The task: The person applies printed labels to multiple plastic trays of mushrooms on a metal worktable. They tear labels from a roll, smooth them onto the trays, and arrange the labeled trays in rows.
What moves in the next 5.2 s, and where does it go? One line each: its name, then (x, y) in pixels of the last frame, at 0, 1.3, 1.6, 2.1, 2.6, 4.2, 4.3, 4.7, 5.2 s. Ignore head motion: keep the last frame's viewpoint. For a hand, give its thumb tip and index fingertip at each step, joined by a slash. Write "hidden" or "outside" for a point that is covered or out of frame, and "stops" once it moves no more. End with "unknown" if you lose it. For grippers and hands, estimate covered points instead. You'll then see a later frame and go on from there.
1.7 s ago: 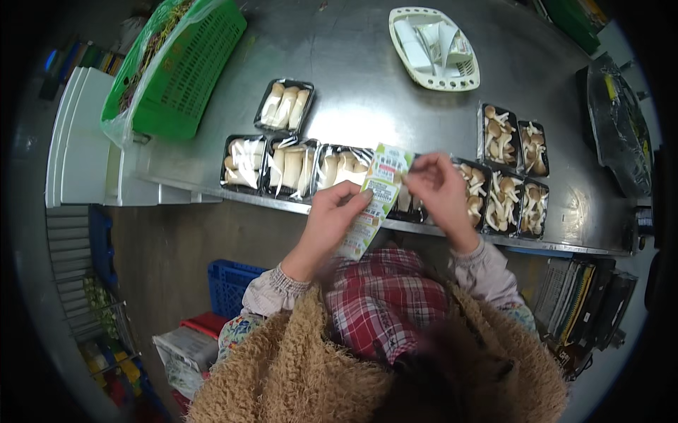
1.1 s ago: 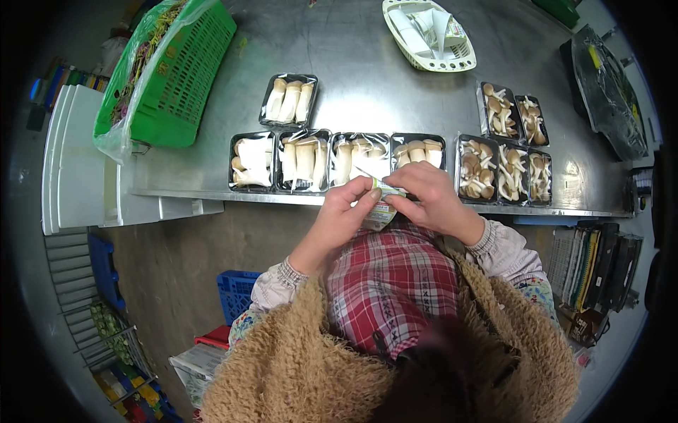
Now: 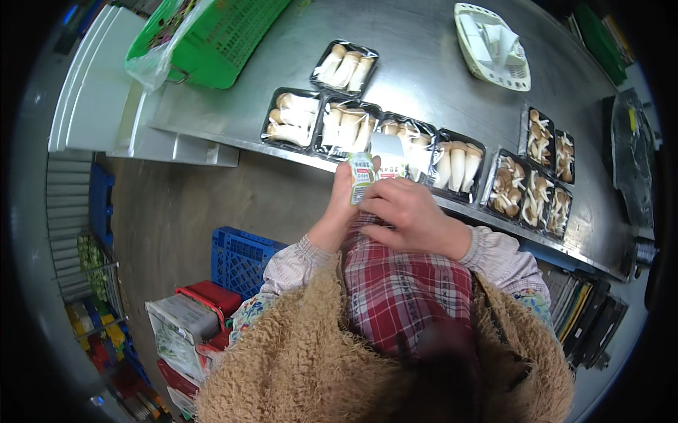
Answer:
short label backing strip: (388, 164) (356, 200) (358, 192) (349, 209) (324, 213) (286, 200) (285, 198) (282, 190) (295, 182)
printed label: (361, 178) (401, 152) stops
printed label: hidden (356, 203) (358, 198) (350, 209) (351, 120) (344, 127) stops
printed label: hidden hidden hidden hidden (321, 198) (290, 114) (294, 119) stops
printed label: hidden hidden hidden hidden hidden (285, 184) (284, 182) (283, 175) (301, 164)
printed label: hidden hidden hidden hidden hidden (275, 219) (273, 217) (265, 210) (281, 192)
left hand: (373, 164)/(378, 163) (346, 189)/(350, 196) (348, 182)/(352, 186) (345, 199)/(346, 199) (320, 212)/(320, 214) (287, 199)/(290, 195) (285, 197)/(288, 193) (281, 186)/(284, 182) (309, 156)/(310, 155)
right hand: (373, 215)/(376, 201) (400, 153)/(406, 128) (383, 161)/(385, 137) (358, 192)/(354, 183) (354, 114)/(360, 107) (293, 104)/(299, 99) (293, 111)/(302, 103) (286, 138)/(292, 127) (311, 139)/(308, 133)

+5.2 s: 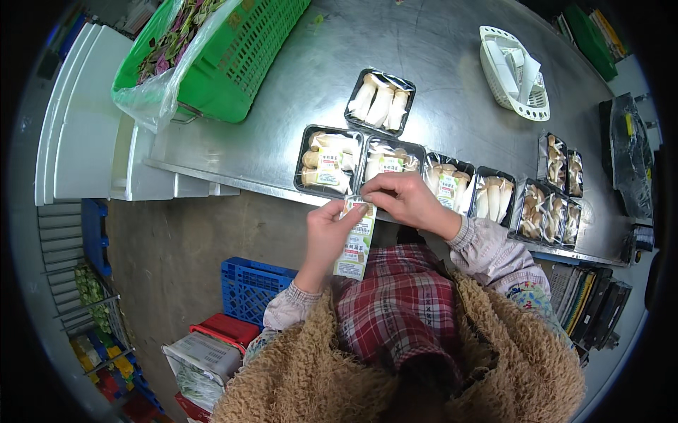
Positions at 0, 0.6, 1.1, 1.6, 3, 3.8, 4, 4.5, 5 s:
short label backing strip: (355, 240) (352, 228) (390, 240) (401, 255) (465, 238) (431, 254) (424, 242) (431, 233) (424, 235)
printed label: (449, 190) (449, 190) (449, 190) (449, 190) (449, 190) (449, 190) (449, 190) (445, 190) (543, 204)
printed label: (359, 221) (381, 105) stops
printed label: (352, 260) (356, 184) (410, 207) (438, 226) (532, 221) stops
left hand: (364, 209)/(364, 207) (353, 199)/(354, 203) (398, 217)/(395, 218) (419, 232)/(422, 229) (460, 248)/(456, 246) (433, 257)/(419, 264) (424, 245)/(415, 234) (425, 229)/(418, 208) (415, 231)/(410, 206)
right hand: (371, 194)/(365, 186) (380, 103)/(389, 88) (421, 205)/(419, 192) (448, 217)/(444, 206) (528, 218)/(533, 209) (461, 188)/(462, 179) (446, 203)/(450, 194) (444, 213)/(446, 209) (554, 205)/(551, 209)

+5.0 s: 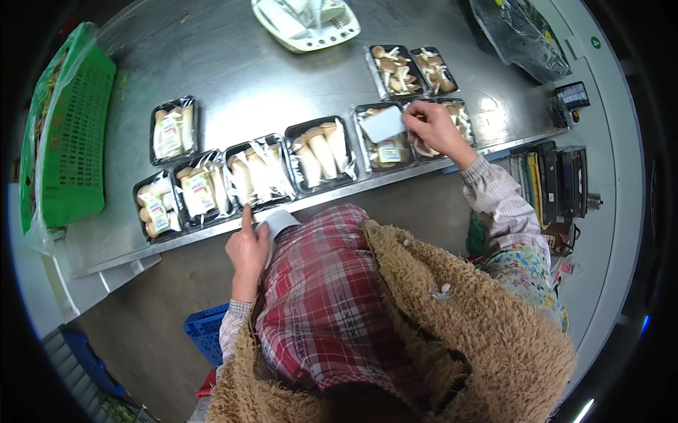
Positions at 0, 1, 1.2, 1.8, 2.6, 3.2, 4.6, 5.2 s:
short label backing strip: (275, 225) (284, 220) (282, 238) (232, 262) (267, 237) (315, 228) (228, 273) (185, 234)
printed label: (382, 125) (427, 131) stops
printed label: (157, 215) (157, 215) (157, 215) (157, 215) (157, 215) (157, 215) hidden (249, 136)
printed label: (169, 134) (169, 134) (169, 134) (175, 130) (447, 121) (458, 127) stops
left hand: (264, 226)/(246, 206) (277, 227)/(256, 211) (274, 241)/(258, 228) (236, 273)/(225, 265) (264, 242)/(256, 231) (311, 234)/(301, 224) (220, 279)/(211, 272) (181, 235)/(163, 234)
right hand: (403, 118)/(403, 123) (418, 144)/(418, 139) (327, 134)/(327, 125) (187, 144)/(187, 141) (462, 122)/(462, 124) (463, 143)/(463, 137) (169, 220)/(172, 217) (267, 116)/(268, 118)

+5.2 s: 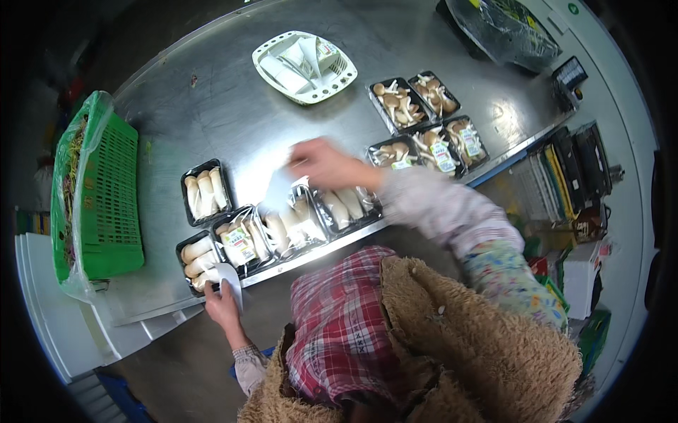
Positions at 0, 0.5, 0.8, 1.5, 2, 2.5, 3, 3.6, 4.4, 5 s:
short label backing strip: (228, 281) (252, 269) (263, 275) (276, 282) (279, 269) (281, 270) (283, 267) stops
printed label: (279, 188) (404, 104) stops
left hand: (224, 282)/(206, 282) (244, 274)/(226, 274) (258, 280)/(242, 278) (269, 288)/(249, 280) (270, 267)/(242, 257) stops
right hand: (291, 169)/(293, 169) (415, 110)/(413, 104) (423, 125)/(416, 120) (258, 250)/(255, 246) (249, 236)/(245, 221) (259, 252)/(257, 247) (255, 247)/(254, 243) (256, 248)/(255, 244) (250, 235)/(253, 229) (247, 213)/(248, 206)

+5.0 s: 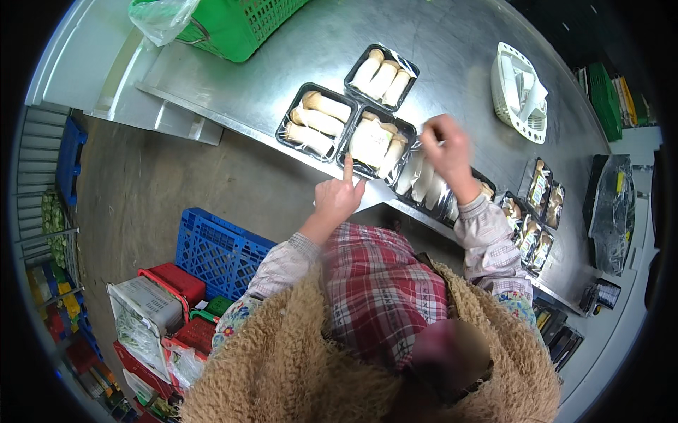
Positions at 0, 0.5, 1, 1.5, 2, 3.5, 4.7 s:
short label backing strip: (374, 194) (374, 193) (390, 180) (370, 193) hidden (317, 209) hidden
printed label: (371, 142) (369, 141) (352, 177) (429, 189) (558, 212) stops
left hand: (363, 184)/(346, 156) (363, 184)/(346, 155) (372, 172)/(366, 150) (434, 175)/(440, 147) (487, 203)/(487, 185) (308, 203)/(307, 202) (353, 227)/(348, 224)
right hand: (414, 135)/(419, 132) (382, 150)/(385, 148) (363, 206)/(359, 196) (446, 205)/(441, 197) (556, 212)/(554, 217) (446, 390)/(428, 398) (527, 117)/(525, 121)

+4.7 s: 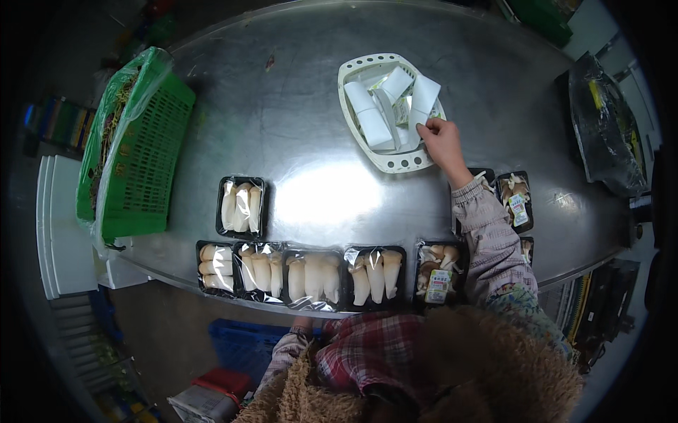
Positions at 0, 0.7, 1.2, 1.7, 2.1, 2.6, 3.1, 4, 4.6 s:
long strip of printed labels: (370, 118) (374, 116) (368, 209) (347, 184) (334, 156) (294, 141) (319, 161) stops
medium strip of printed labels: (423, 103) (405, 106) (405, 106) (407, 108) (427, 131) (510, 124) (365, 252) (340, 288) (333, 357)
left hand: (321, 309)/(319, 306) (334, 327)/(334, 320) (356, 223)/(368, 221) (327, 206)/(327, 198) (309, 177)/(309, 171) (280, 160)/(278, 152) (353, 202)/(379, 216) (341, 265)/(350, 250) (303, 303)/(296, 265)
right hand: (418, 127)/(421, 131) (382, 140)/(387, 135) (373, 265)/(361, 262) (412, 116)/(419, 100) (446, 133)/(450, 133) (516, 170)/(517, 171) (385, 258)/(370, 260) (354, 288)/(349, 278) (365, 313)/(368, 300)

